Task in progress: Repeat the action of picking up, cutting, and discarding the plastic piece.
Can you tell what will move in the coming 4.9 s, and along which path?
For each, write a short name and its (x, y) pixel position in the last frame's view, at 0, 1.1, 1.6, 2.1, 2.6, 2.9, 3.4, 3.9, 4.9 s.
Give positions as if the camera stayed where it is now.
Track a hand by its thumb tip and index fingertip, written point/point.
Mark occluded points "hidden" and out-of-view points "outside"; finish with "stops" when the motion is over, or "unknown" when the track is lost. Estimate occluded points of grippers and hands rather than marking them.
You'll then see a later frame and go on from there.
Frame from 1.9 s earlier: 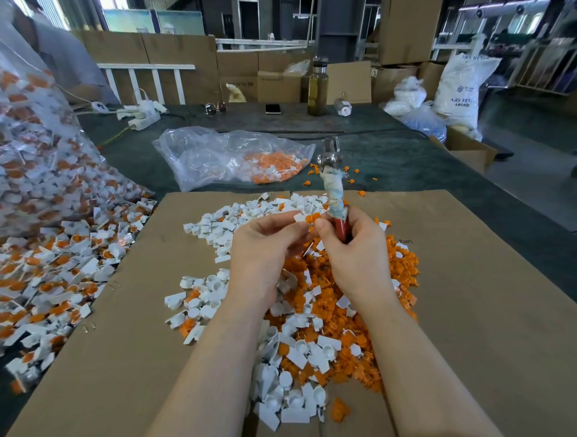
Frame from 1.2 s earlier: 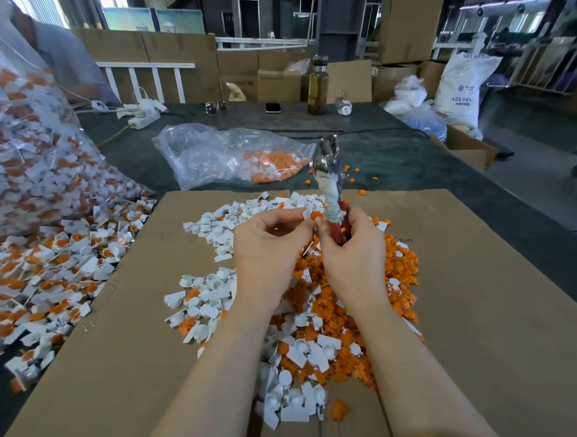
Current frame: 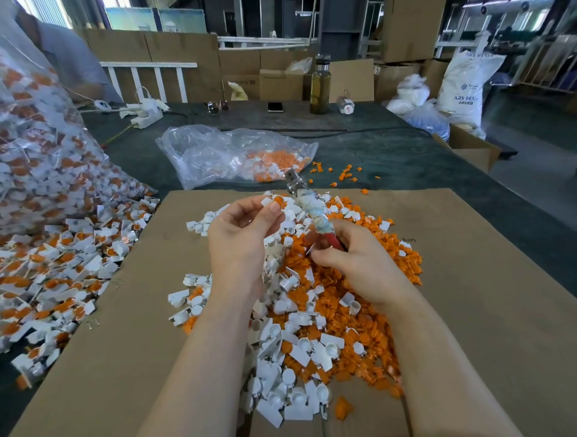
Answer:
red-handled pliers wrapped in tape: (311, 205) (293, 225) (315, 210) (323, 220) (302, 236) (297, 238) (292, 243) (291, 243) (329, 190)
small white and orange plastic piece: (273, 202) (258, 200) (178, 212) hidden hidden hidden hidden hidden hidden
small white and orange plastic piece: hidden hidden hidden hidden hidden hidden (227, 225) (233, 224) (303, 223)
left hand: (276, 206)/(272, 202) (262, 205)/(259, 200) (180, 216)/(183, 216) (127, 246)/(129, 238) (222, 250)/(221, 248) (221, 248)/(218, 239) (248, 222)/(238, 211) (229, 206)/(241, 212) (304, 226)/(303, 222)
right hand: (311, 254)/(311, 245) (305, 263)/(301, 264) (320, 242)/(319, 249) (331, 241)/(336, 250) (314, 252)/(324, 249) (308, 257)/(319, 247) (306, 258)/(310, 244) (307, 258)/(314, 254) (316, 220)/(315, 228)

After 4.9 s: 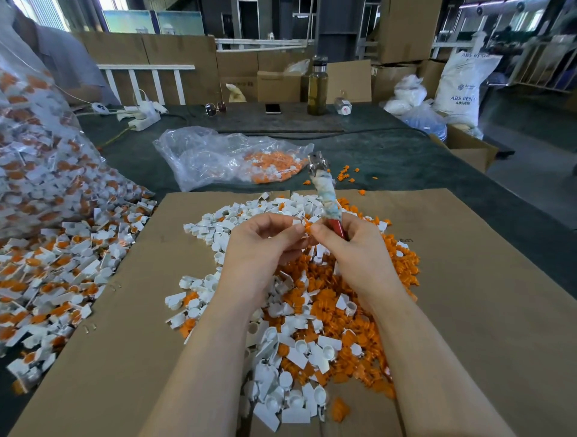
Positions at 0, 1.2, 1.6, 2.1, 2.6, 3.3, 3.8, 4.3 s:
red-handled pliers wrapped in tape: (325, 191) (339, 187) (333, 186) (331, 190) (329, 191) (312, 204) (299, 221) (292, 227)
small white and orange plastic piece: (299, 224) (303, 225) (308, 223) (311, 217) (310, 217) (279, 206) (260, 202) (256, 201)
left hand: (301, 227)/(299, 224) (306, 228)/(303, 228) (309, 225)/(307, 225) (312, 220)/(309, 219) (311, 220)/(305, 220) (279, 210)/(277, 209) (261, 205)/(261, 204) (258, 208)/(260, 206)
right hand: (313, 221)/(312, 229) (315, 220)/(319, 214) (316, 215)/(321, 212) (316, 217)/(326, 215) (313, 218)/(322, 212) (306, 251)/(304, 240) (304, 268)/(297, 244) (302, 264)/(290, 254)

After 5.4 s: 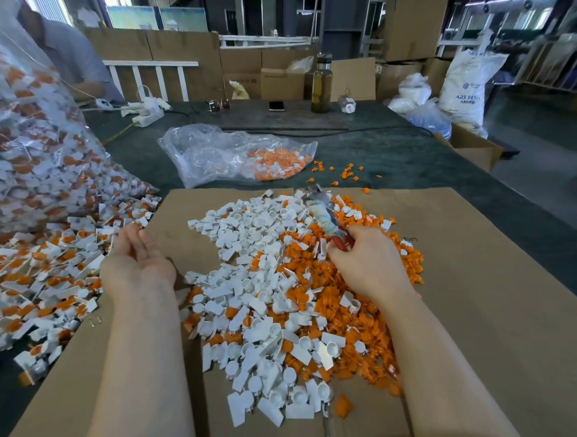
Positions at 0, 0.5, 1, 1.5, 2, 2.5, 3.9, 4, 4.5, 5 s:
red-handled pliers wrapped in tape: (325, 217) (309, 243) (297, 248) (301, 241) (318, 205) (332, 189) (331, 187) (328, 188) (315, 204) (302, 219)
small white and orange plastic piece: hidden hidden hidden (227, 242) (224, 227) (281, 208) (312, 214) (311, 213) (281, 203) (266, 198)
left hand: (124, 242)/(130, 230) (227, 235)/(221, 236) (226, 250)/(225, 242) (236, 235)/(231, 232) (237, 225)/(231, 222) (293, 209)/(293, 197) (318, 217)/(315, 211) (317, 214)/(311, 212) (283, 206)/(279, 207) (268, 204)/(267, 202)
right hand: (330, 238)/(338, 253) (316, 260)/(336, 265) (312, 266)/(325, 270) (318, 258)/(323, 259) (314, 232)/(320, 231) (313, 218)/(322, 227) (319, 218)/(322, 210) (321, 220)/(321, 215) (311, 251)/(311, 244) (301, 263)/(301, 250)

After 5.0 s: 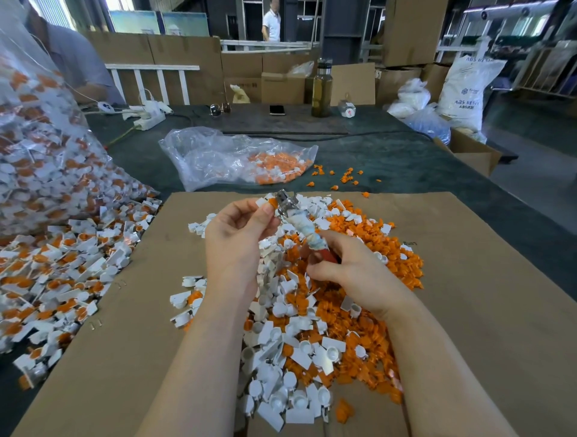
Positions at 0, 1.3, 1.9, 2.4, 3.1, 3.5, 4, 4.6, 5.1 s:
red-handled pliers wrapped in tape: (303, 223) (305, 221) (296, 229) (316, 213) (305, 243) (304, 253) (305, 241) (333, 199) (344, 195)
small white and orange plastic piece: (267, 203) (271, 204) (265, 202) (172, 215) hidden hidden hidden hidden hidden
small white and orange plastic piece: hidden hidden hidden hidden hidden hidden (215, 234) (278, 220) (302, 224)
left hand: (269, 208)/(268, 206) (273, 209)/(272, 208) (268, 207)/(268, 206) (176, 218)/(179, 219) (147, 228)/(144, 227) (211, 251)/(216, 237) (233, 223)/(224, 223) (276, 216)/(277, 216) (310, 229)/(308, 226)
right hand: (302, 267)/(301, 254) (300, 261)/(304, 250) (303, 265)/(300, 268) (319, 246)/(316, 248) (319, 261)/(327, 269) (314, 269)/(322, 270) (312, 259)/(321, 260) (316, 233)/(320, 231) (323, 225)/(323, 221)

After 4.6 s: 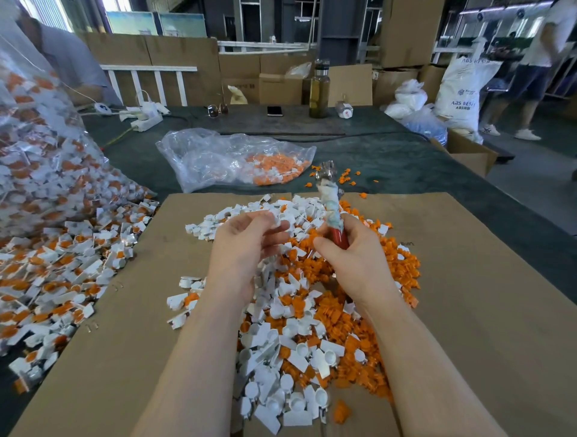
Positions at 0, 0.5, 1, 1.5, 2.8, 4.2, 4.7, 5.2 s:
red-handled pliers wrapped in tape: (330, 200) (341, 195) (348, 193) (337, 197) (330, 202) (315, 219) (326, 225) (307, 248)
small white and orange plastic piece: (275, 221) (299, 225) (304, 227) (314, 220) (286, 212) (185, 217) hidden hidden
left hand: (273, 217)/(274, 217) (308, 230)/(305, 227) (308, 228)/(305, 228) (316, 225)/(312, 220) (286, 213)/(285, 212) (186, 220)/(190, 220) unknown
right hand: (313, 234)/(317, 232) (320, 226)/(320, 222) (322, 220)/(325, 218) (320, 222)/(330, 220) (312, 237)/(315, 232) (317, 249)/(318, 252) (332, 248)/(339, 255) (318, 268)/(325, 265)

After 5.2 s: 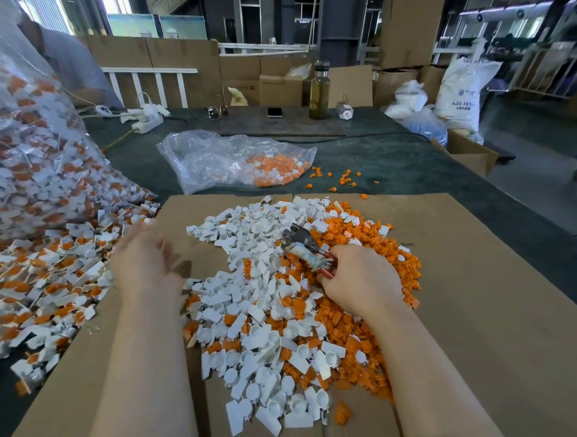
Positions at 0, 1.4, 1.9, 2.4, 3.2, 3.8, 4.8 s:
red-handled pliers wrapped in tape: (307, 250) (327, 207) (337, 200) (338, 198) (336, 198) (330, 200) (312, 221)
small white and orange plastic piece: hidden (266, 228) (292, 228) (302, 229) (312, 224) (312, 227) (277, 213)
left hand: (151, 217)/(144, 215) (264, 234)/(269, 217) (301, 233)/(293, 228) (307, 233)/(302, 236) (314, 228)/(310, 224) (313, 231)/(313, 232) (278, 214)/(276, 215)
right hand: (318, 269)/(325, 266) (318, 233)/(324, 228) (322, 226)/(323, 220) (320, 223)/(320, 217) (320, 227)/(328, 223) (317, 230)/(324, 223) (306, 257)/(312, 253)

